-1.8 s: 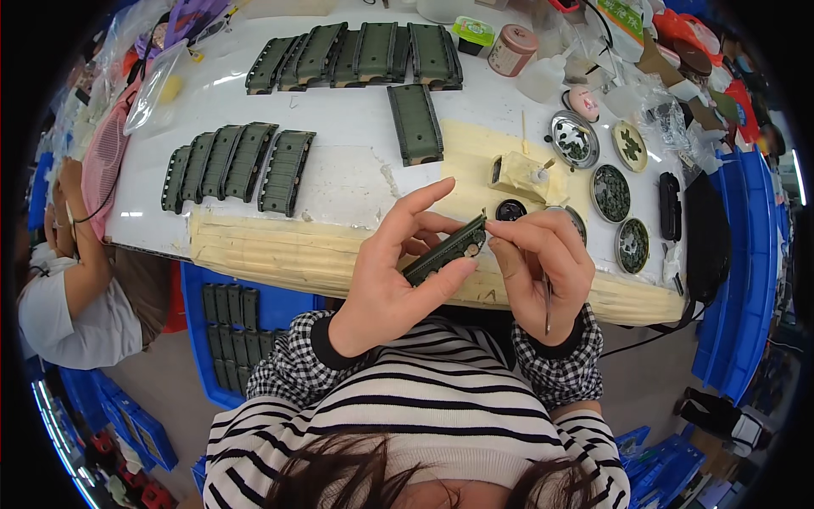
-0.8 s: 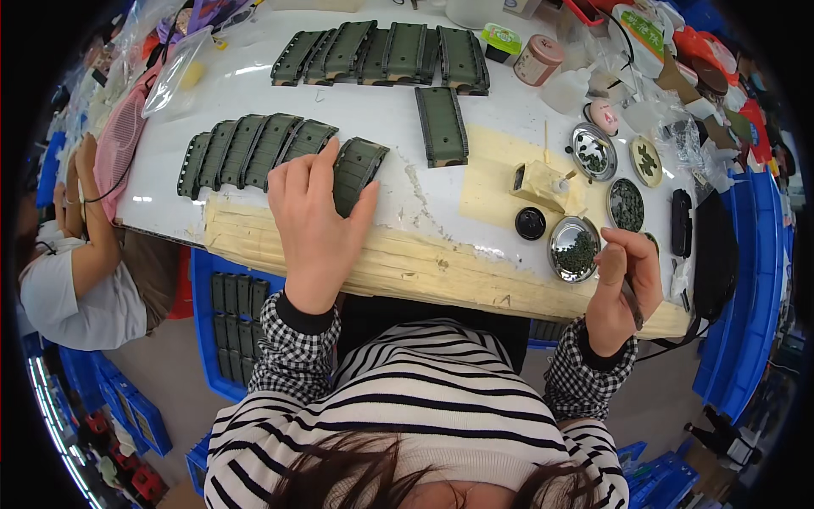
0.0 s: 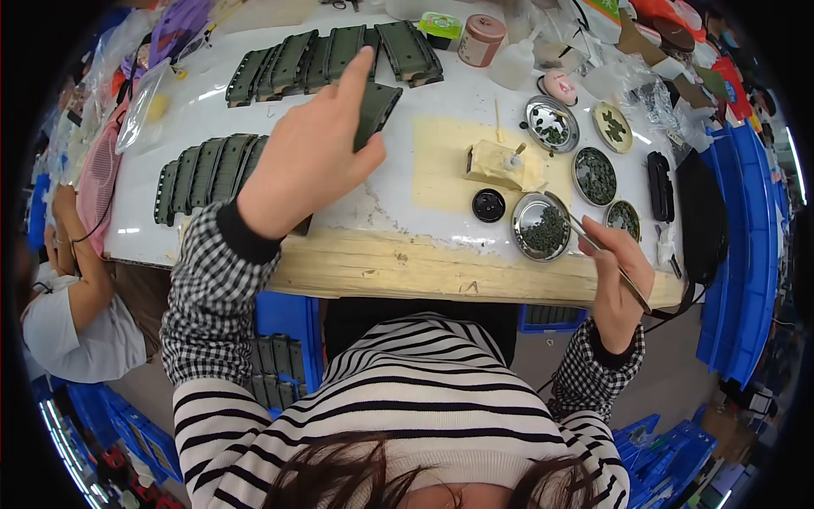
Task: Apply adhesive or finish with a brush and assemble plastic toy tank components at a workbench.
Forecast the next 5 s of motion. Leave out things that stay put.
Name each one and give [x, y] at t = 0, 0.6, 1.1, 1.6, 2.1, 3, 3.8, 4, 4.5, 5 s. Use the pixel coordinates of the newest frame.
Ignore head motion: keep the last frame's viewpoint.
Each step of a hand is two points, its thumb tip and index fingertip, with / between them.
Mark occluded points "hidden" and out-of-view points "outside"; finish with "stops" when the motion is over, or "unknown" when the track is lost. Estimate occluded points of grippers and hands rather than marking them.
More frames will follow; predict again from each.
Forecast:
green camouflage toy tank hull: [375, 112] [381, 242] [428, 245] [439, 248] [441, 249] [406, 231] stops
metal tweezers: [605, 257] [585, 240] [558, 274] [546, 264] [534, 267] [548, 232] [538, 272] [536, 271] [532, 282] [531, 284]
left hand: [371, 131]/[369, 49] [399, 271]/[405, 214] [437, 235]/[453, 233] [433, 226]/[451, 243] [428, 224]/[451, 239] [395, 227]/[362, 159] [378, 208]/[363, 164] [379, 210]/[362, 162] [377, 211]/[376, 168] [377, 211]/[377, 169]
right hand: [591, 245]/[590, 223] [556, 234]/[557, 223] [502, 271]/[511, 242] [503, 257]/[495, 233] [510, 261]/[485, 235] [515, 215]/[509, 210] [526, 267]/[488, 243] [523, 267]/[486, 244] [509, 266]/[483, 251] [510, 271]/[485, 251]

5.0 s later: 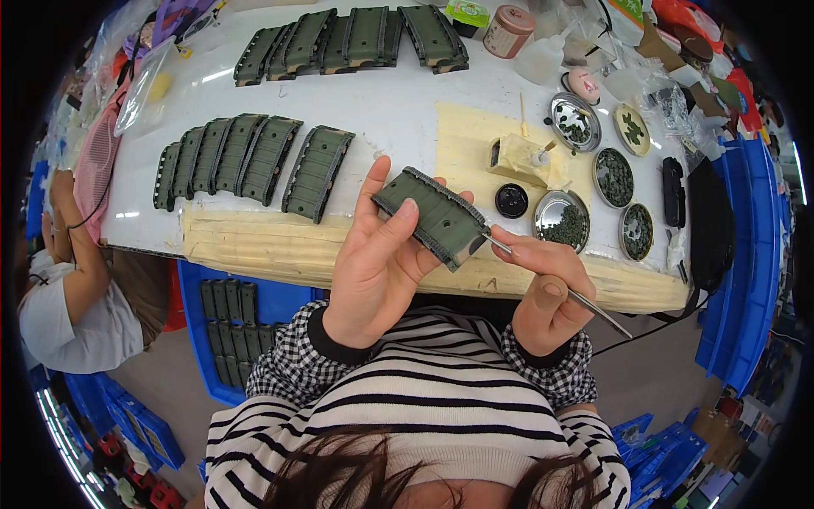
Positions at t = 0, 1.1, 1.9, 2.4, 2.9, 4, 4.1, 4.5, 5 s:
green camouflage toy tank hull: [431, 219] [432, 220] [434, 214] [435, 214] [436, 214] [403, 216] [408, 221] [423, 233] [446, 245]
metal tweezers: [558, 285] [549, 303] [555, 307] [552, 313] [552, 313] [600, 266] [599, 267] [598, 256] [598, 244]
right hand: [539, 270]/[514, 249] [526, 286]/[512, 263] [519, 305]/[513, 269] [502, 312]/[511, 271] [504, 303]/[506, 268] [576, 250]/[569, 242] [572, 251]/[569, 244] [570, 240]/[572, 234] [569, 229]/[569, 226]

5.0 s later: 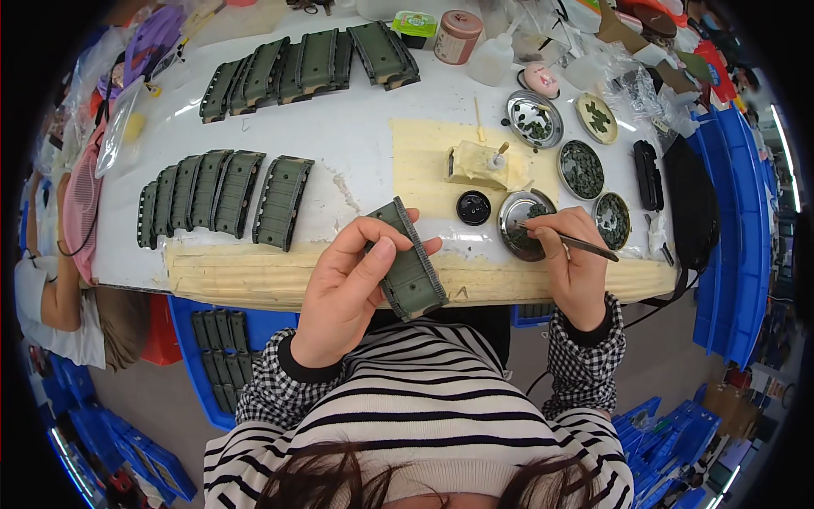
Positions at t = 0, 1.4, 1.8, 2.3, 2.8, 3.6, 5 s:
green camouflage toy tank hull: [406, 261] [443, 303] [439, 309] [443, 304] [393, 248] [389, 230] [389, 230]
metal tweezers: [568, 241] [535, 293] [532, 289] [539, 276] [535, 232] [513, 306] [498, 327]
left hand: [385, 240]/[406, 246] [417, 249]/[426, 288] [417, 249]/[424, 294] [419, 255]/[442, 279] [365, 238]/[346, 174] [351, 220]/[355, 177] [352, 223]/[361, 178]
right hand: [536, 229]/[537, 226] [478, 293]/[464, 274] [478, 293]/[463, 274] [515, 264]/[482, 262] [503, 213]/[494, 212] [490, 301]/[454, 279] [452, 323]/[445, 290]

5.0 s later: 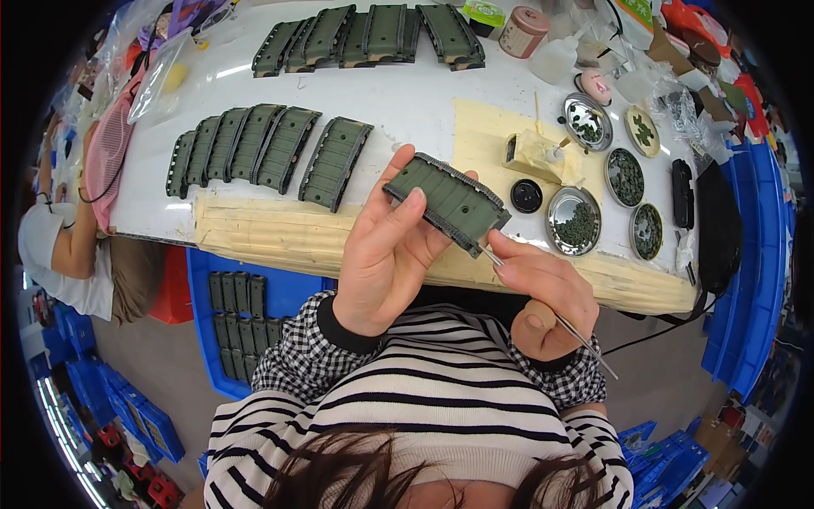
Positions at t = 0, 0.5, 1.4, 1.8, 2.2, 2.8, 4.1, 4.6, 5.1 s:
green camouflage toy tank hull: [446, 204] [458, 163] [478, 179] [480, 188] [475, 193] [473, 168] [456, 186] stops
metal tweezers: [549, 310] [593, 318] [581, 299] [578, 302] [565, 307] [652, 306] [558, 317] [542, 321] [542, 320]
left hand: [413, 190]/[423, 149] [402, 138]/[459, 148] [421, 149]/[472, 156] [421, 154]/[476, 164] [415, 161]/[463, 169] [422, 143]/[472, 154] [424, 171]/[428, 124] [429, 172]/[434, 124] [428, 174]/[432, 130]
right hand: [504, 302]/[503, 267] [565, 324]/[566, 285] [518, 303]/[535, 246] [519, 294]/[530, 243] [520, 286]/[529, 241] [568, 311]/[597, 240] [503, 306]/[526, 273] [488, 299]/[503, 270] [493, 293]/[502, 267]

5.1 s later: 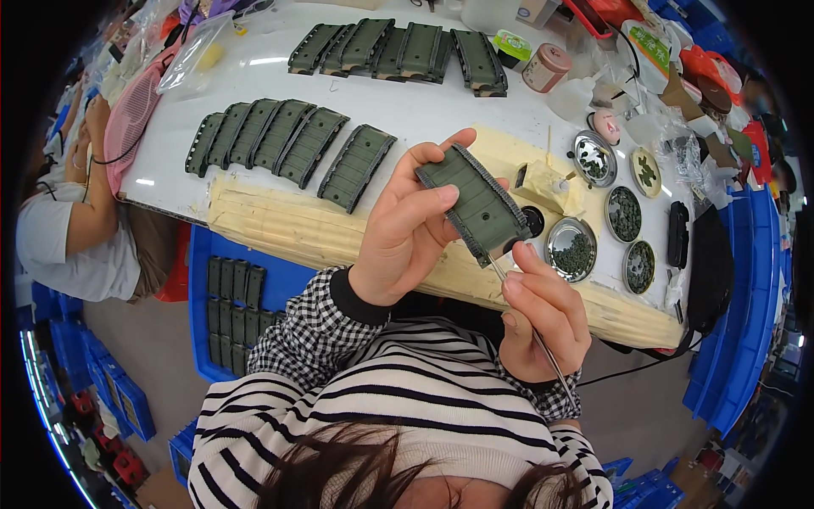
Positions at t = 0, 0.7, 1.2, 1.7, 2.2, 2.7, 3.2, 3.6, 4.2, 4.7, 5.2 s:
green camouflage toy tank hull: [472, 205] [473, 208] [470, 206] [519, 268] [489, 285] [477, 253] [477, 255] [491, 255] [476, 239] [477, 246] [487, 255]
metal tweezers: [534, 333] [536, 332] [534, 336] [576, 314] [657, 278] [626, 229] [647, 228] [609, 303] [556, 310] [517, 336] [540, 286]
left hand: [446, 189]/[454, 150] [447, 189]/[455, 152] [445, 188]/[451, 153] [472, 257]/[486, 209] [480, 300]/[502, 253] [480, 273]/[480, 231] [471, 275]/[478, 230] [495, 267]/[511, 240] [479, 244]/[482, 254] [481, 253]/[478, 264] [485, 274]/[462, 168]
right hand: [491, 305]/[503, 280] [486, 313]/[507, 283] [485, 308]/[499, 282] [487, 313]/[569, 287] [656, 237]/[652, 215] [622, 229]/[621, 215] [632, 216]/[636, 203] [556, 256]/[554, 241] [496, 268]/[501, 245] [502, 272]/[506, 254] [530, 236]/[537, 218]

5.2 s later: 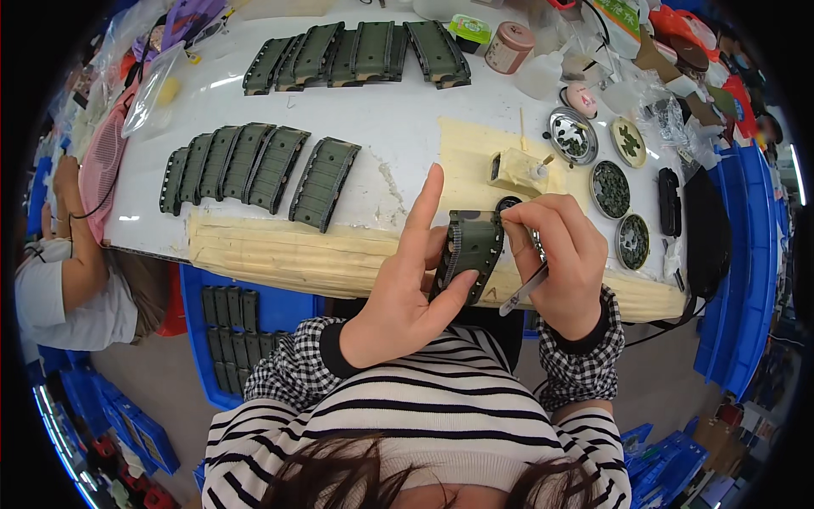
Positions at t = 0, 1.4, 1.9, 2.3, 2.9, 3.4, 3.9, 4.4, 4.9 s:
green camouflage toy tank hull: [468, 257] [453, 256] [466, 264] [460, 263] [443, 248] [454, 266] [463, 269] [472, 263] [449, 257]
metal tweezers: [528, 282] hidden [583, 311] [530, 323] [495, 347] [523, 311] [515, 322] [519, 330] [572, 196]
left hand: [469, 276]/[429, 170] [457, 267]/[426, 177] [473, 275]/[482, 274] [457, 263]/[463, 276] [452, 258]/[457, 263] [461, 286]/[456, 198] [456, 289]/[470, 212] [461, 283]/[473, 207] [432, 219]/[470, 203]
right hand: [512, 230]/[516, 212] [639, 240]/[644, 241] [548, 274]/[555, 261] [476, 280]/[485, 262] [479, 281]/[483, 257] [495, 247]/[498, 226] [487, 256]/[491, 235] [490, 264]/[499, 233] [562, 168]/[562, 151]

